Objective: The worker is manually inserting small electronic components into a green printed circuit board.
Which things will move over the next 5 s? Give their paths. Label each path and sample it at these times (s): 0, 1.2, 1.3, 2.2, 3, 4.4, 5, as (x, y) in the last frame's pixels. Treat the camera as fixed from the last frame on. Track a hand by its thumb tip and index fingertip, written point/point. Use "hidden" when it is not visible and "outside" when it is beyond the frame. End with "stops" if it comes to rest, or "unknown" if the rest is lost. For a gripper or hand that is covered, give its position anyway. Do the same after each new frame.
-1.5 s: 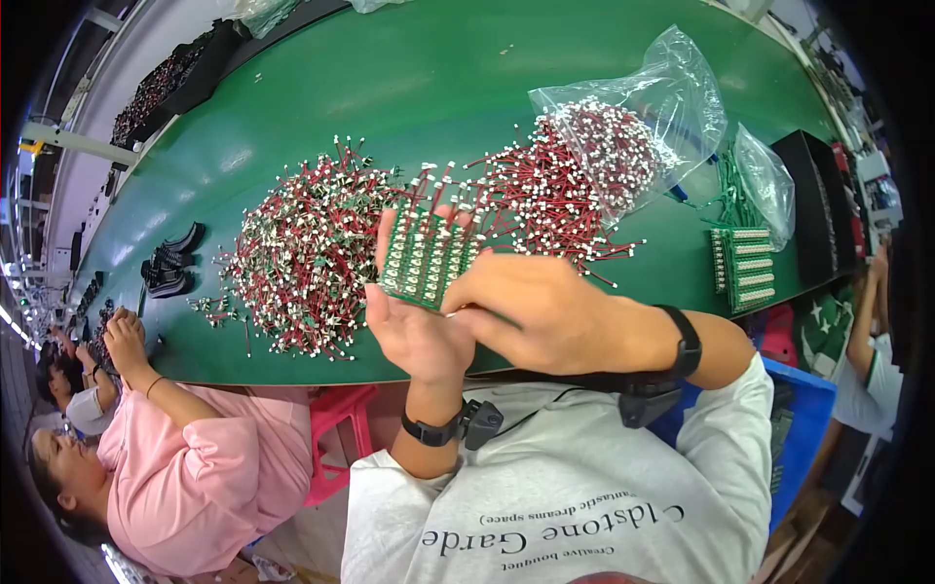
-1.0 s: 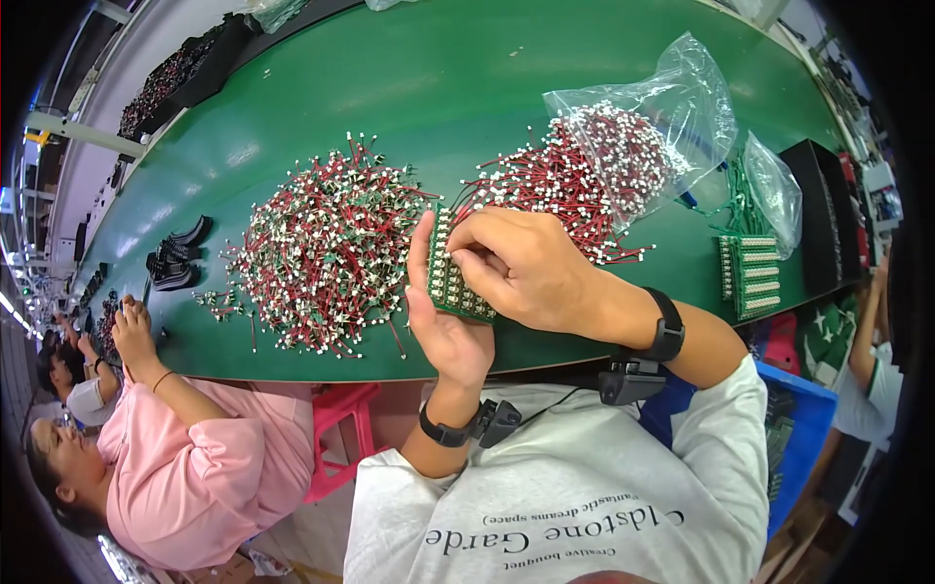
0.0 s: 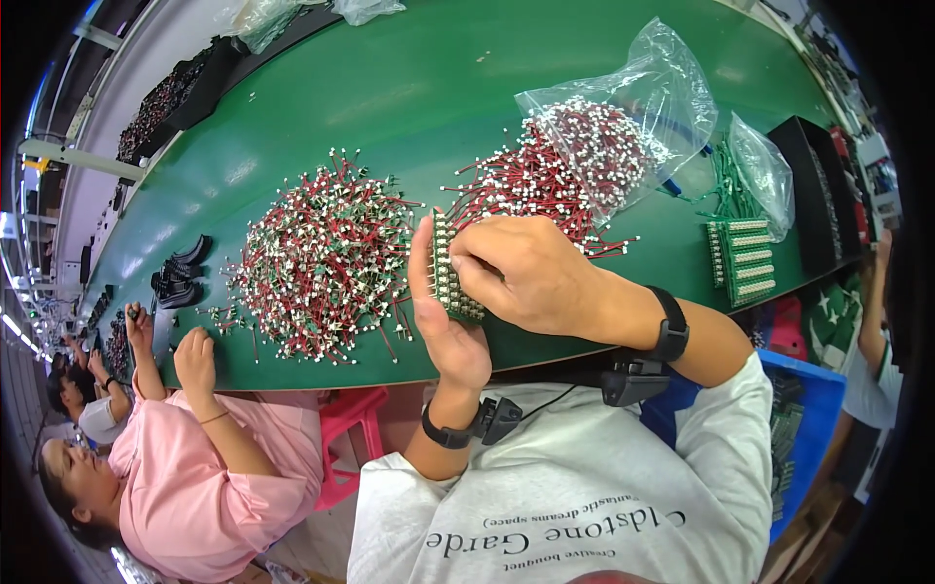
green printed circuit board: (451, 269) (413, 283) (405, 281) (425, 278) (438, 273) (398, 288) (407, 285)
left hand: (412, 297)/(422, 221) (360, 303)/(375, 237) (349, 303)/(365, 237) (374, 302)/(389, 236) (411, 309)/(418, 233) (342, 311)/(358, 242) (351, 306)/(369, 240)
right hand: (463, 266)/(462, 256) (497, 274)/(494, 255) (520, 285)/(510, 272) (463, 299)/(455, 289) (462, 288)/(461, 280) (540, 245)/(532, 234) (521, 235)/(520, 227)

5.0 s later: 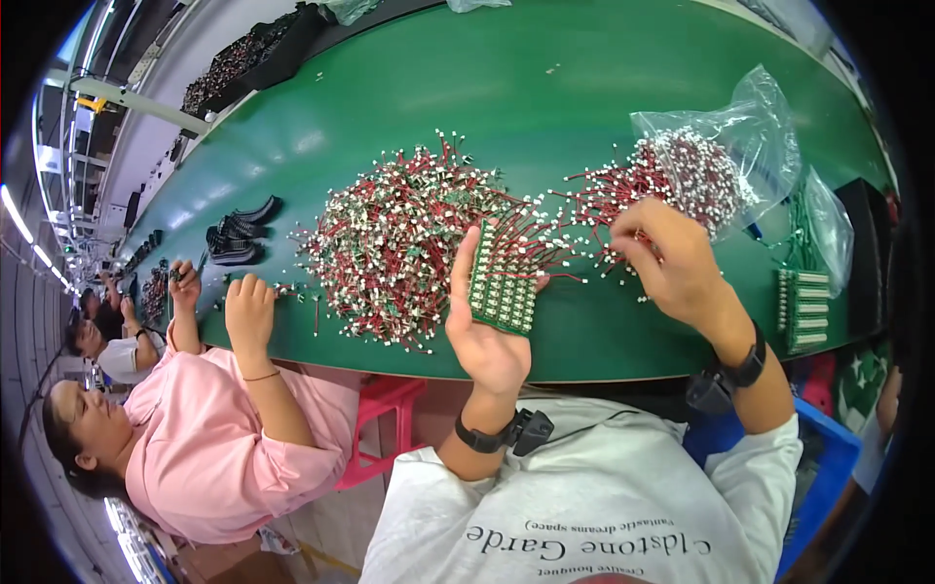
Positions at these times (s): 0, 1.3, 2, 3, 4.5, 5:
green printed circuit board: (504, 280) (516, 279) (518, 282) (482, 287) (509, 274) (516, 272)
left hand: (444, 293)/(468, 227) (500, 313)/(503, 233) (486, 311)/(496, 235) (427, 306)/(442, 238) (487, 311)/(493, 233) (487, 311)/(504, 236)
right hand: (622, 248)/(625, 241) (541, 307)/(532, 299) (553, 299)/(550, 293) (607, 267)/(611, 256) (534, 310)/(531, 299) (545, 317)/(545, 303)

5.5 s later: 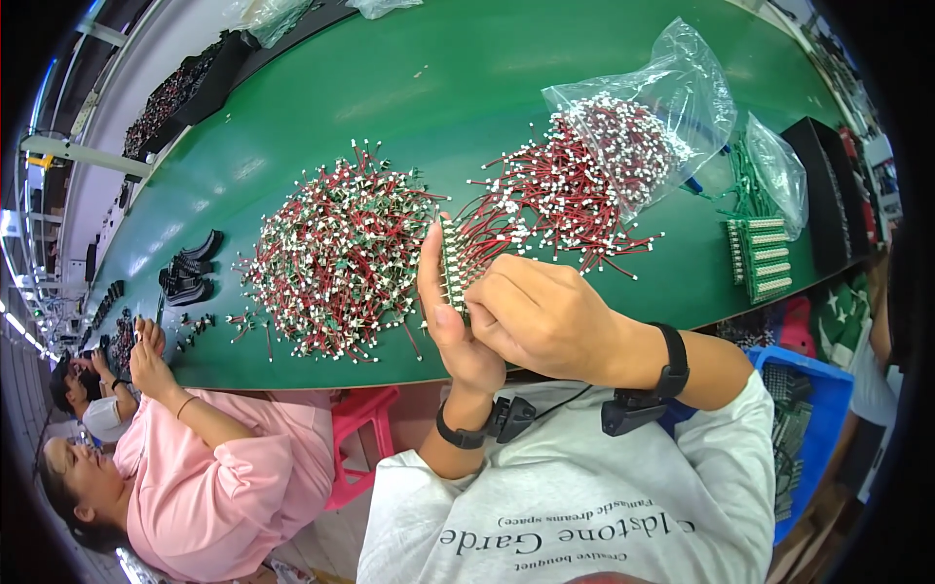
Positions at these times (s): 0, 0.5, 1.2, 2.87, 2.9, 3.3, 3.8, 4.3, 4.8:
green printed circuit board: (454, 267) (454, 273) (443, 268) (432, 281) (433, 282) (445, 276) (460, 269) (475, 267) (481, 267)
red wire with white connectors: hidden hidden hidden hidden hidden (523, 208) (541, 216) (495, 263) (507, 256)
left hand: (426, 305)/(438, 233) (440, 311)/(429, 234) (393, 293)/(399, 226) (350, 306)/(393, 231) (349, 306)/(395, 231) unknown
right hand: (487, 306)/(487, 303) (484, 303)/(481, 298) (504, 328)/(492, 319) (584, 275)/(578, 265) (582, 272)/(578, 264) (542, 198)/(541, 195) (558, 204)/(542, 196) (501, 274)/(502, 266) (503, 275)/(505, 260)

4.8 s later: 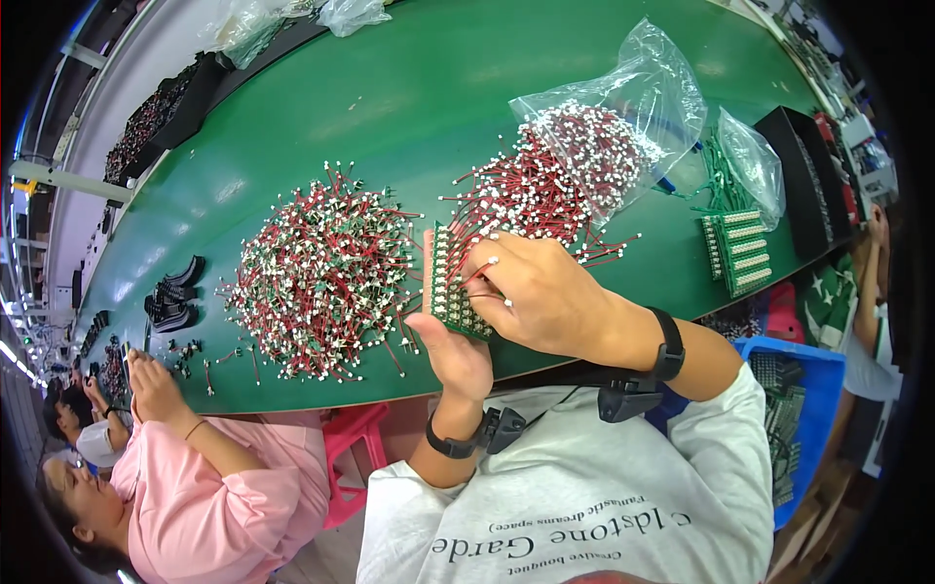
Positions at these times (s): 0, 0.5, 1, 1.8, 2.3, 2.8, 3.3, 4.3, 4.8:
green printed circuit board: (454, 283) (462, 290) (469, 292) (445, 287) (451, 287) (454, 285) (460, 284) (414, 301) (404, 294)
red wire with white connectors: (479, 272) (483, 296) (491, 301) hidden hidden hidden hidden hidden hidden
left hand: (399, 321)/(431, 241) (418, 324)/(437, 243) (429, 327)/(445, 245) (382, 321)/(421, 249) (394, 315)/(424, 247) (407, 309)/(440, 244) (426, 308)/(447, 240) (352, 337)/(392, 267) (341, 324)/(382, 256)
right hand: (477, 290)/(478, 275) (493, 301)/(488, 291) (492, 299)/(489, 288) (472, 299)/(468, 287) (472, 295)/(472, 285) (477, 297)/(476, 286) (491, 298)/(482, 285) (467, 196)/(465, 181) (500, 169)/(480, 157)

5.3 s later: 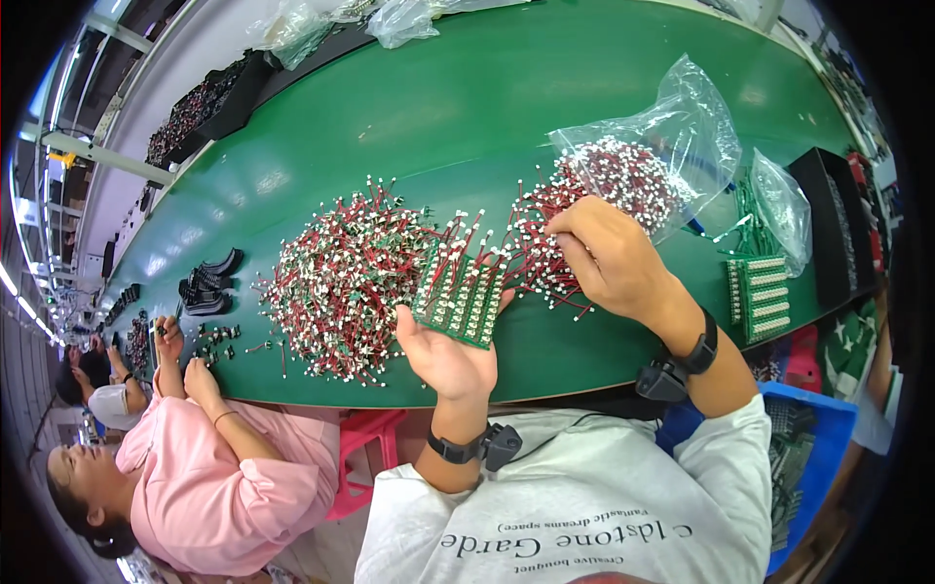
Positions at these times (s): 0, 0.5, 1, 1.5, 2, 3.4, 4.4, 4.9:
green printed circuit board: (460, 295) (495, 287) (442, 293) (495, 295) (505, 295) (465, 300) (465, 303) (477, 301)
red wire with white connectors: (544, 238) (524, 273) (523, 289) (526, 285) (532, 290) hidden hidden hidden
left hand: (396, 307)/(443, 252) (434, 301)/(480, 253) (387, 318)/(415, 259) (439, 312)/(466, 253) (458, 312)/(478, 254) (404, 329)/(435, 258) (395, 326)/(444, 262) (414, 324)/(470, 264)
right hand: (566, 237)/(557, 231) (536, 294)/(533, 287) (538, 290)/(533, 283) (526, 303)/(527, 294) (530, 310)/(529, 301) (519, 312)/(519, 297) (515, 311)/(511, 300) (517, 302)/(519, 290)

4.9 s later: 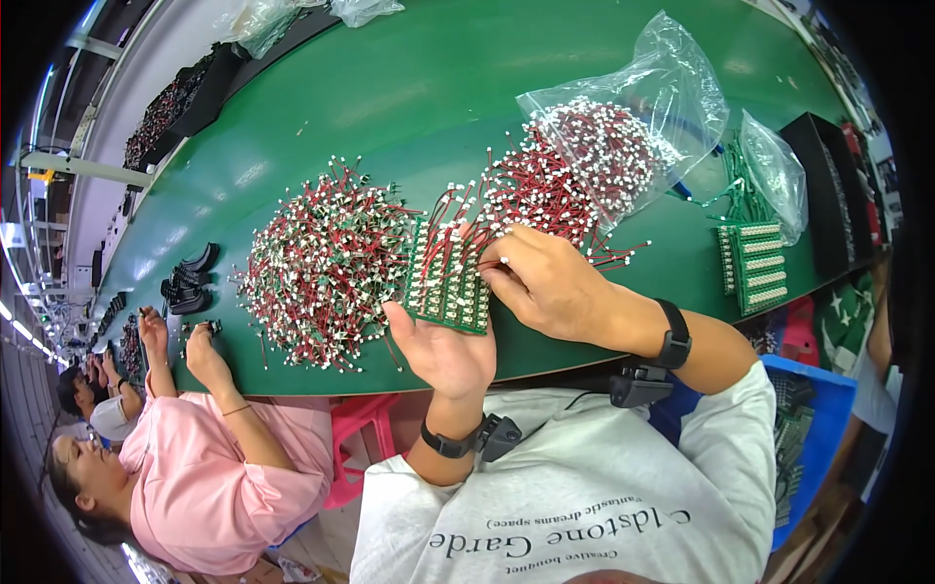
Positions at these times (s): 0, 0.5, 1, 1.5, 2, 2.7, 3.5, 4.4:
green printed circuit board: (447, 277) (458, 278) (460, 283) (398, 287) (405, 284) (419, 272) (451, 271) (442, 275)
left hand: (382, 306)/(437, 238) (394, 314)/(445, 246) (400, 318)/(450, 256) (334, 327)/(371, 252) (337, 315)/(382, 245) (345, 304)/(388, 230) (378, 323)/(429, 249) (368, 319)/(415, 249)
right hand: (490, 276)/(493, 264) (493, 284)/(494, 267) (501, 284)/(496, 275) (526, 200)/(523, 188) (510, 169)/(509, 165) (486, 277)/(479, 265) (489, 283)/(489, 271) (484, 279)/(488, 266)

